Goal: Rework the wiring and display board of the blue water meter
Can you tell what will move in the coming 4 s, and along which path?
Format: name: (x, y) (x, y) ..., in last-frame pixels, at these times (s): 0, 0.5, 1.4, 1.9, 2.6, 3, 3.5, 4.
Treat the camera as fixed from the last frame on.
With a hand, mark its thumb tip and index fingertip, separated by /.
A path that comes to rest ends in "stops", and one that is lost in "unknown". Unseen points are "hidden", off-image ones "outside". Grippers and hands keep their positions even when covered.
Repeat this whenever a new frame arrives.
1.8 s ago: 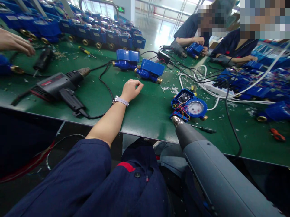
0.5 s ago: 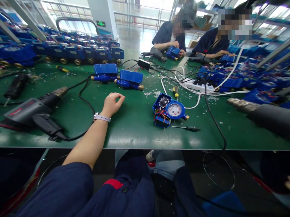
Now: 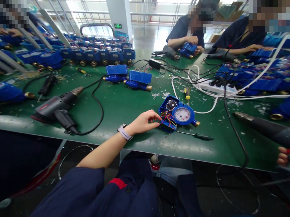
display board in blue holder: (168, 125) (170, 126) (165, 131) (165, 132) (166, 134) stops
left hand: (159, 125)/(161, 122) (169, 124)/(167, 125) (172, 123)/(169, 130) (173, 123)/(168, 130) (174, 123)/(168, 130) (173, 124)/(167, 131) (173, 124)/(168, 131) (173, 124)/(169, 130)

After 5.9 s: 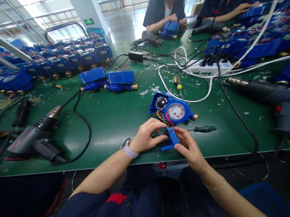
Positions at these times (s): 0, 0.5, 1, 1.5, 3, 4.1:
display board in blue holder: (170, 138) (169, 139) (169, 135) (169, 137) (173, 137) (176, 139)
left hand: (166, 137)/(165, 129) (163, 134)/(165, 132) (170, 138)/(166, 127) (168, 140)/(174, 128) (172, 139)/(163, 135) (177, 134)/(177, 129)
right hand: (173, 143)/(172, 129) (170, 144)/(168, 130) (175, 139)/(166, 128) (173, 144)/(172, 130) (177, 146)/(181, 127) (181, 137)/(173, 136)

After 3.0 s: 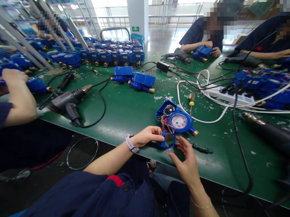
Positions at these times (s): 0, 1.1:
left hand: (166, 140)/(161, 137) (172, 138)/(174, 135)
right hand: (169, 151)/(179, 137) (175, 143)/(169, 142)

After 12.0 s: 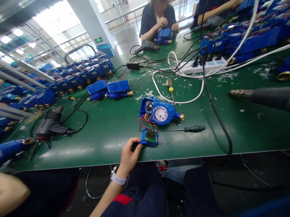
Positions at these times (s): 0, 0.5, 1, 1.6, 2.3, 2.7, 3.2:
display board in blue holder: (150, 138) (147, 137) (151, 138) (156, 142) (158, 140) (156, 141) (155, 142)
left hand: (140, 144)/(139, 142) (141, 145)/(138, 144) (145, 147)/(142, 146) (151, 158)/(153, 152) (151, 137)/(150, 134) (149, 137)/(149, 136) (147, 132)/(146, 131)

